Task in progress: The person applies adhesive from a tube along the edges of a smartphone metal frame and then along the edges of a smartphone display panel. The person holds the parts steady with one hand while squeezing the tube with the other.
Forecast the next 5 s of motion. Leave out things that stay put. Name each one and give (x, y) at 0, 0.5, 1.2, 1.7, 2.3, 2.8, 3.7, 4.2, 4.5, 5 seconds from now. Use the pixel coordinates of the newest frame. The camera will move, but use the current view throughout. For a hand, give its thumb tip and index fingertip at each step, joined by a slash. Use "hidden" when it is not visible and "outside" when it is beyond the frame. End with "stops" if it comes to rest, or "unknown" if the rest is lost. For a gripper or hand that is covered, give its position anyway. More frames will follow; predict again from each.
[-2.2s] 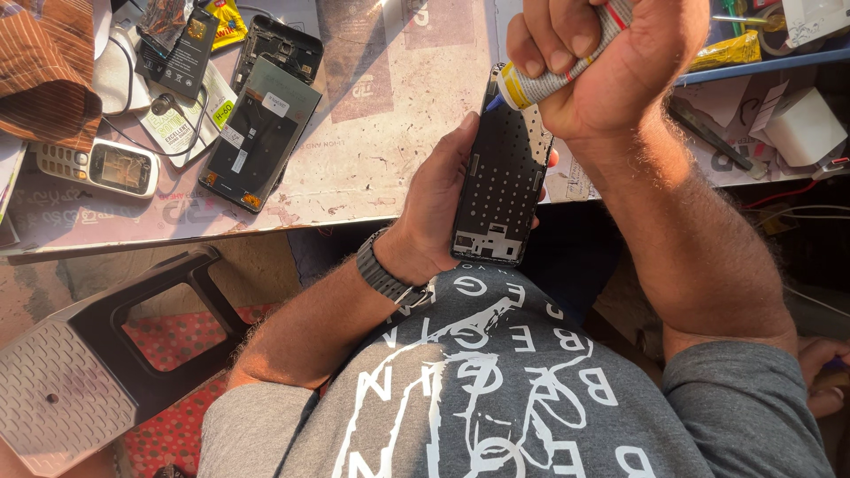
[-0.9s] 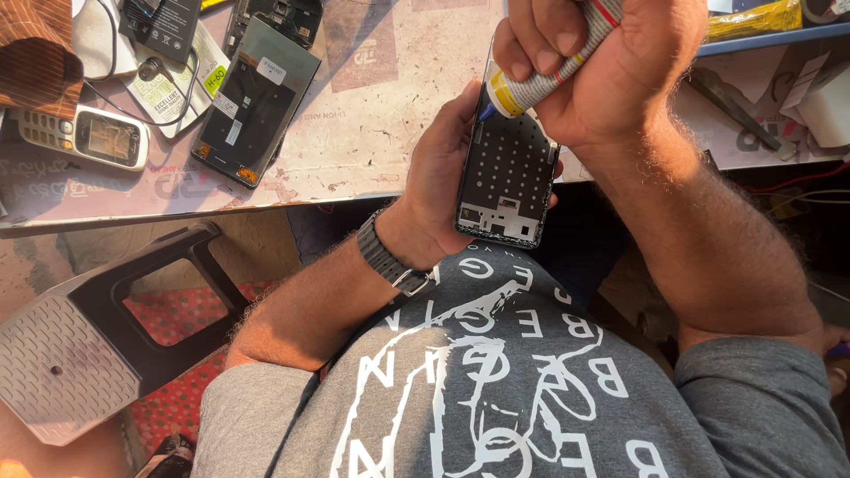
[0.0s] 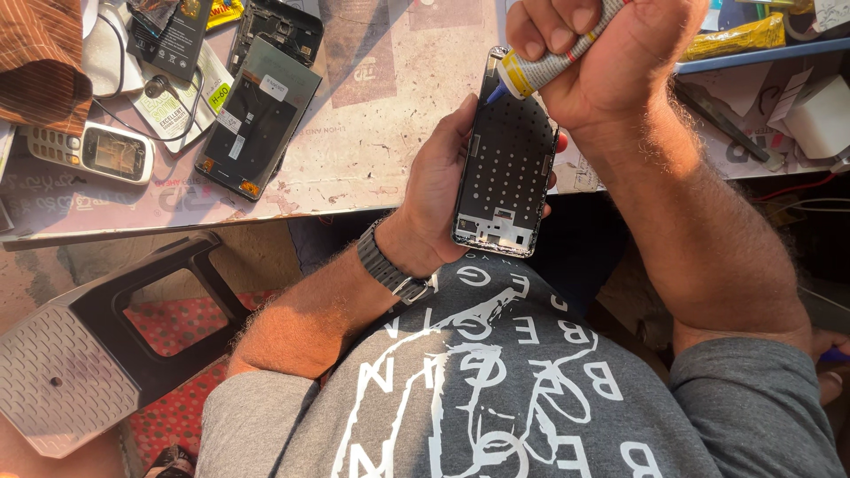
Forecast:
yellow and white adhesive tube with blue nozzle: (582, 35) (583, 31) (594, 17) (598, 15) (602, 11) outside outside (707, 4) hidden hidden
perforated smartphone metal frame: (507, 157) (509, 160) (513, 162) (514, 163) (519, 162) (520, 162) (519, 160) (514, 178) (517, 189) (492, 173)
left hand: (468, 96)/(546, 116) (473, 99)/(549, 114) (475, 106)/(545, 117) (478, 108)/(547, 121) (478, 106)/(549, 120) (481, 107)/(553, 124) (477, 107)/(550, 120) (472, 129)/(551, 136) (477, 137)/(556, 147) (445, 129)/(523, 135)
right hand: outside/(597, 34) outside/(602, 33) outside/(612, 26) outside/(613, 19) outside/(616, 15) outside/(622, 3) outside outside unknown

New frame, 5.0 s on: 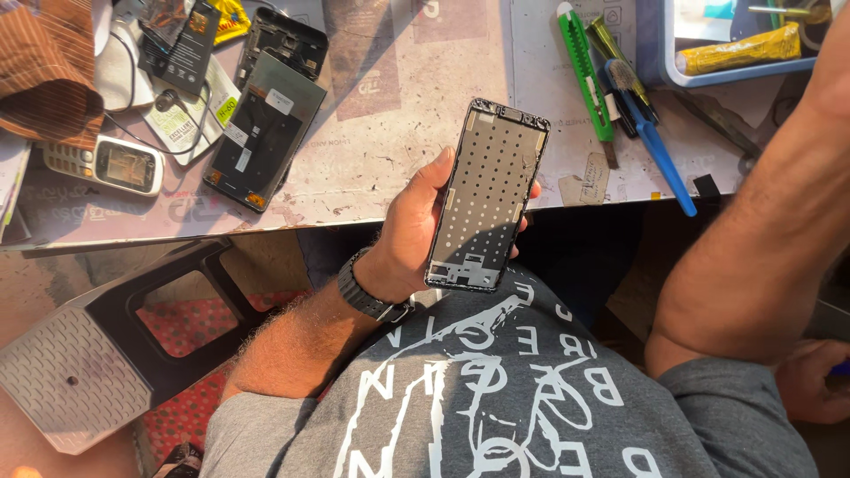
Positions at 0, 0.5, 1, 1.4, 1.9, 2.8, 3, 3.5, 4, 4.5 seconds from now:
yellow and white adhesive tube with blue nozzle: hidden hidden hidden hidden (772, 176) (714, 200) (707, 203) (689, 184) (644, 166) (590, 147)
perforated smartphone metal frame: (487, 195) (471, 206) (463, 209) (458, 217) (463, 194) (487, 137) (494, 144) (500, 112) stops
left hand: (444, 149)/(521, 154) (421, 166)/(499, 167) (413, 172)/(492, 173) (413, 180)/(489, 178) (412, 167)/(486, 172) (461, 110)/(460, 121) (477, 121)/(455, 121) outside (258, 205)/(220, 152) (278, 137)/(208, 77)
right hand: outside outside outside outside/(841, 207) (813, 178)/(786, 176) (778, 186)/(712, 183) (773, 186)/(708, 184) (755, 175)/(693, 177) (700, 150)/(638, 158) (643, 135)/(587, 146)

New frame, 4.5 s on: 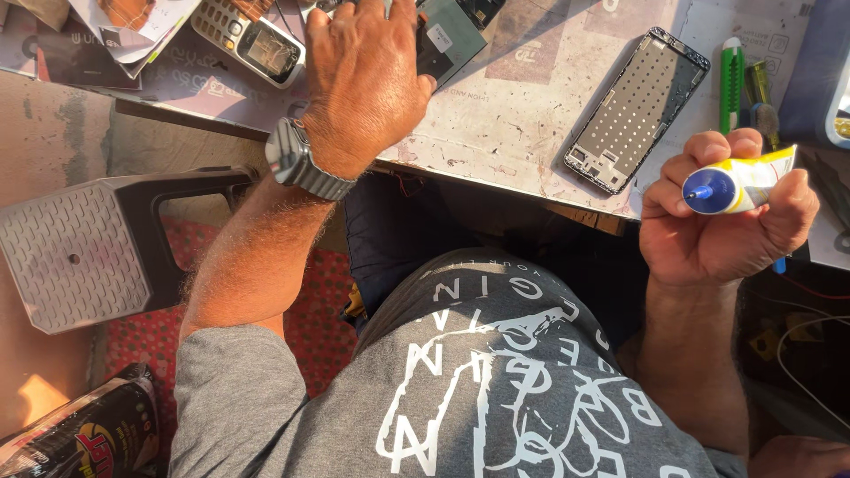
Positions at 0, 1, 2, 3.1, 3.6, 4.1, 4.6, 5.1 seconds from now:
yellow and white adhesive tube with blue nozzle: (741, 182) (760, 195) (781, 210) (801, 228) (797, 229) (801, 225) (817, 224) (810, 246)
smartphone display panel with white stickers: (438, 46) hidden (620, 147) (657, 170) (658, 170) (655, 172) (656, 175) (640, 182)
right hand: (804, 184)/(741, 180) (826, 186)/(765, 184) outside/(836, 181) outside/(828, 211) outside/(814, 217) outside/(823, 208) outside/(836, 203) outside/(845, 216)

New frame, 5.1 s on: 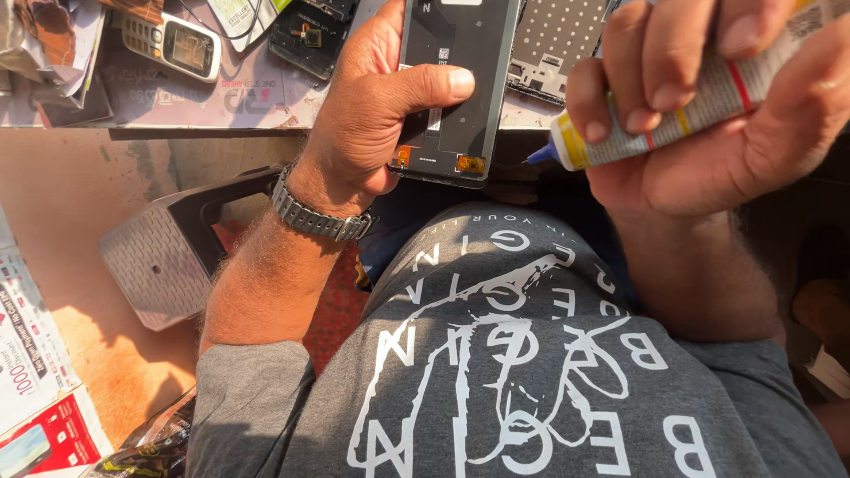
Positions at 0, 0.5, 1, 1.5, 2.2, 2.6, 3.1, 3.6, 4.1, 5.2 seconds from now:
yellow and white adhesive tube with blue nozzle: (704, 101) (729, 93) (697, 129) (678, 116) (677, 109) (680, 100) (680, 92) (686, 80) (690, 69) (698, 53)
smartphone display panel with white stickers: (453, 74) (454, 88) (414, 70) (418, 67) (426, 70) (429, 72) (431, 75) (434, 76) (437, 77) (443, 78)
left hand: (462, 83)/(470, 9) (461, 92)/(473, 12) (434, 84)/outside (440, 92)/outside (449, 96)/outside (448, 103)/outside (451, 108)/(449, 1) (453, 110)/(452, 15) (454, 112)/(454, 13) (454, 118)/(459, 1)
right hand: outside/(739, 47) outside/(728, 65) (644, 138)/(684, 66) (607, 127)/(651, 72) (608, 112)/(643, 61) (611, 104)/(643, 62) (615, 88)/(653, 51) (621, 77)/(658, 44) (626, 62)/(667, 28) (635, 45)/(673, 10)

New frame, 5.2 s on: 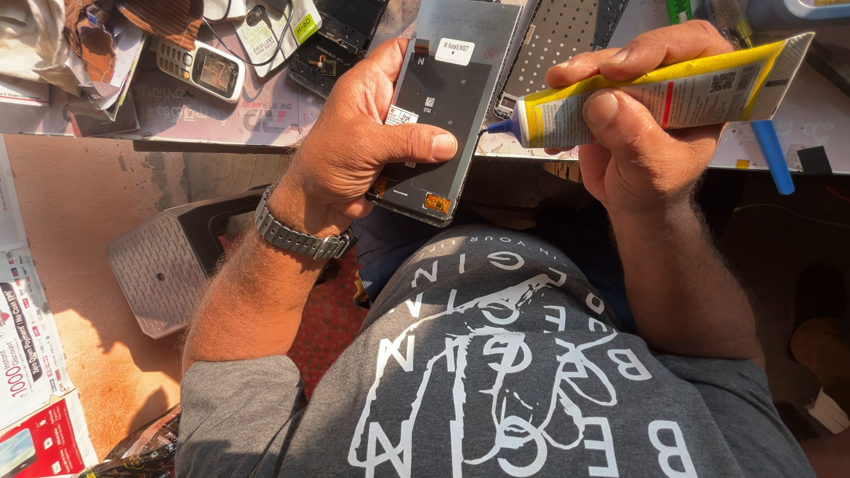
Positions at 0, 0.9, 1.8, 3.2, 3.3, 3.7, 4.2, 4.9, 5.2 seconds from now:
yellow and white adhesive tube with blue nozzle: (659, 100) (672, 82) (682, 66) (709, 32) (709, 30) (724, 19) (735, 10) outside (750, 5)
smartphone display panel with white stickers: (442, 112) (445, 114) (445, 114) (448, 117) (448, 117) (449, 120) (451, 124) (461, 130) (469, 142)
left hand: (450, 146)/(458, 48) (452, 150)/(460, 45) (453, 157)/(460, 52) (459, 168)/(464, 65) (458, 167)/(463, 66) (459, 169)/(467, 72) (463, 173)/(471, 72) (462, 190)/(472, 87) (464, 201)/(463, 100)
right hand: (607, 90)/(637, 64) (617, 74)/(652, 44) (627, 60)/(662, 25) (654, 31)/outside (658, 24)/outside (671, 15)/outside (678, 7)/outside outside (700, 4)/outside

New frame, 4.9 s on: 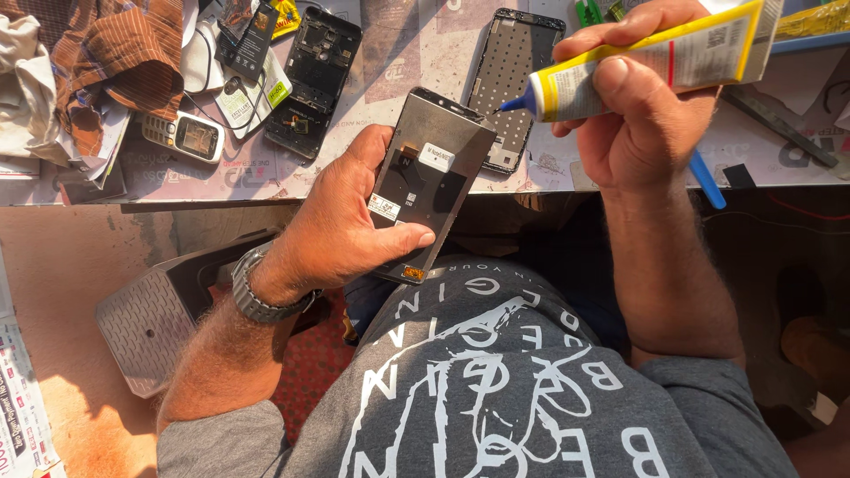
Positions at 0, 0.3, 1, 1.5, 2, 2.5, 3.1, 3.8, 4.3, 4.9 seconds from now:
yellow and white adhesive tube with blue nozzle: (656, 64) (642, 79) (625, 92) (630, 93) (623, 87) (604, 95) (609, 100) (610, 94) (610, 98) (692, 52)
smartphone display panel with white stickers: (424, 185) (432, 193) (436, 198) (437, 201) (448, 210) (449, 210) (444, 207) (443, 206) (444, 207) (432, 190)
left hand: (428, 235)/(430, 148) (432, 244)/(424, 159) (433, 247)/(424, 162) (434, 250)/(423, 162) (435, 251)/(433, 169) (435, 252)/(434, 171) (432, 249)/(429, 166) (432, 249)/(429, 166) (430, 249)/(428, 167) (433, 237)/(442, 163)
right hand: (615, 68)/(626, 29) (604, 78)/(612, 43) (582, 93)/(593, 58) (592, 89)/(605, 57) (575, 86)/(596, 49) (551, 93)/(579, 61) (548, 93)/(578, 66) (549, 90)/(587, 54) (551, 96)/(584, 67) (667, 44)/(643, 30)

